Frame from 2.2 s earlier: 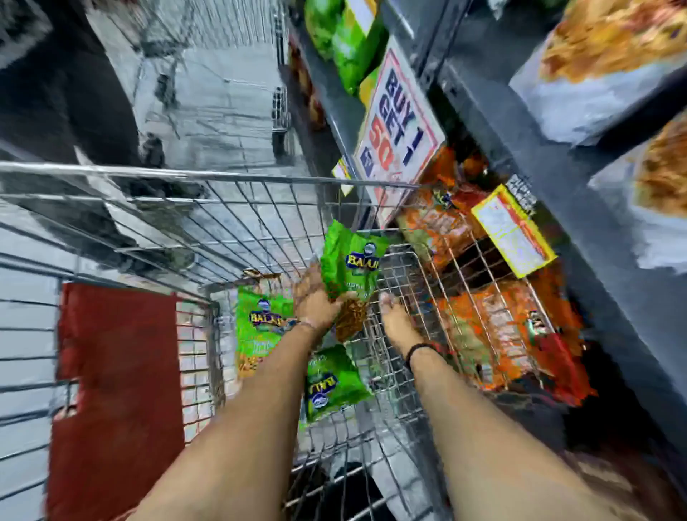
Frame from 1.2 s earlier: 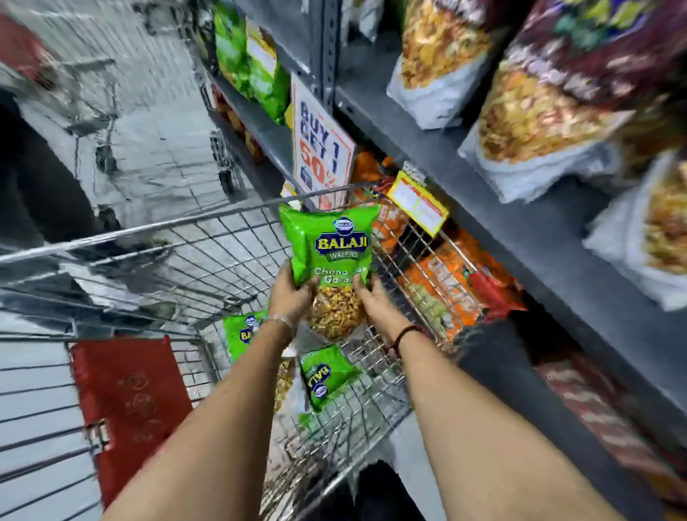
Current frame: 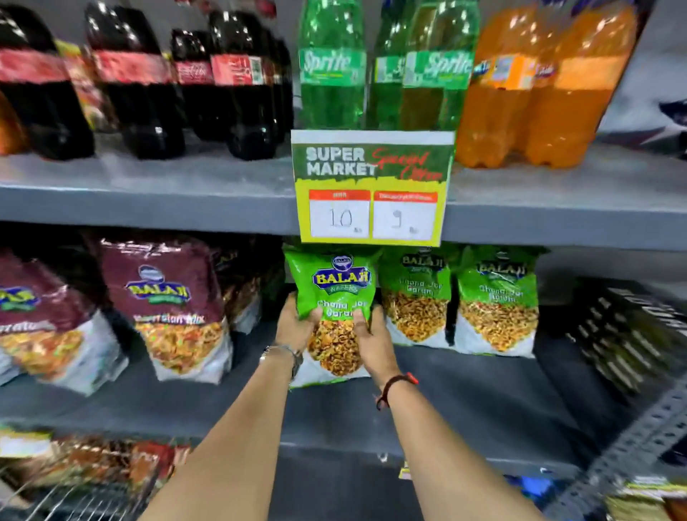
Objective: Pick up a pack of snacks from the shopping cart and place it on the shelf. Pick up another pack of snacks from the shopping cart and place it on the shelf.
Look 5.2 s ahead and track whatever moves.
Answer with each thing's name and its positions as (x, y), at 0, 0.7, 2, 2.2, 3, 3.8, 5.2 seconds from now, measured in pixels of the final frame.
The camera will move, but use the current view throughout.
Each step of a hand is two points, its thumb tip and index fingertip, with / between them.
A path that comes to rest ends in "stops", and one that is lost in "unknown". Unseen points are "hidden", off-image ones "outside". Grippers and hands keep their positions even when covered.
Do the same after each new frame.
green Balaji snack pack: (334, 314) (313, 311) hidden hidden hidden hidden (286, 347)
green Balaji snack pack: hidden hidden outside outside outside (372, 381) hidden
left hand: (317, 313)/(309, 300) (289, 332)/(273, 313) outside outside outside (337, 357)/(318, 335) outside
right hand: (352, 308)/(365, 296) (327, 324)/(346, 309) outside outside outside (392, 335)/(401, 314) (141, 445)/(160, 403)

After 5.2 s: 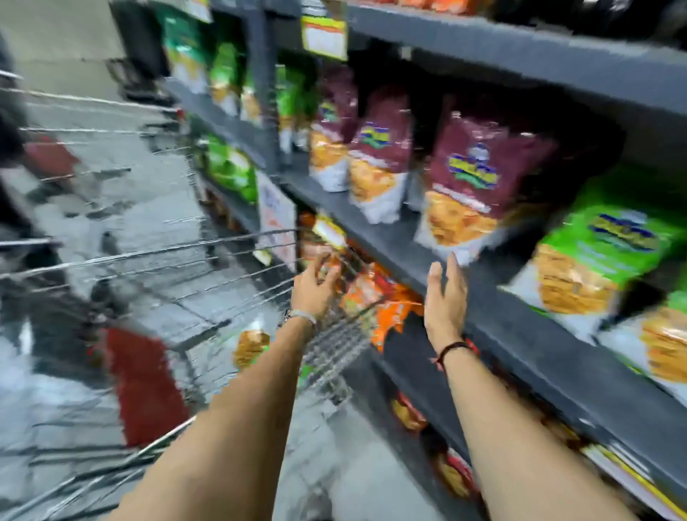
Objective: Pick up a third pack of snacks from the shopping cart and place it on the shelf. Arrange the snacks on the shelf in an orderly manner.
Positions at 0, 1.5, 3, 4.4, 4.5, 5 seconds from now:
green Balaji snack pack: (263, 352) (259, 348) (407, 265) outside outside outside
left hand: (344, 266)/(332, 257) (251, 354)/(235, 356) (390, 270)/(389, 255) outside outside outside
right hand: (433, 263)/(446, 247) (283, 324)/(303, 310) (421, 286)/(428, 272) outside outside outside

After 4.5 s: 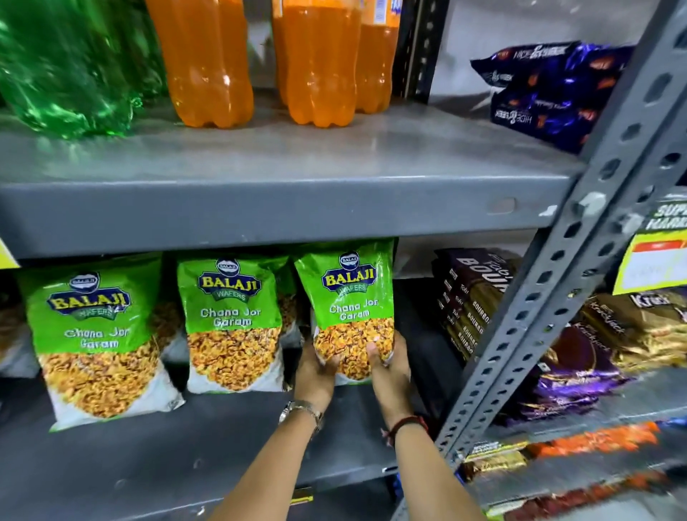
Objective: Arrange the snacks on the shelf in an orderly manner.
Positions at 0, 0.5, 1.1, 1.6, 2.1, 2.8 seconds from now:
green Balaji snack pack: (99, 338) (99, 338) (99, 338) (99, 338) (107, 334) (132, 329)
green Balaji snack pack: (233, 322) (233, 322) (239, 321) (250, 323) stops
left hand: (340, 353)/(315, 329) (305, 352)/(288, 339) (229, 370)/(203, 347) (203, 385)/(184, 355) (85, 388)/(33, 370) (115, 382)/(90, 348)
right hand: (364, 337)/(378, 326) (371, 333)/(378, 322) (236, 357)/(280, 328) (261, 373)/(293, 342) (130, 390)/(171, 347) (137, 387)/(182, 341)

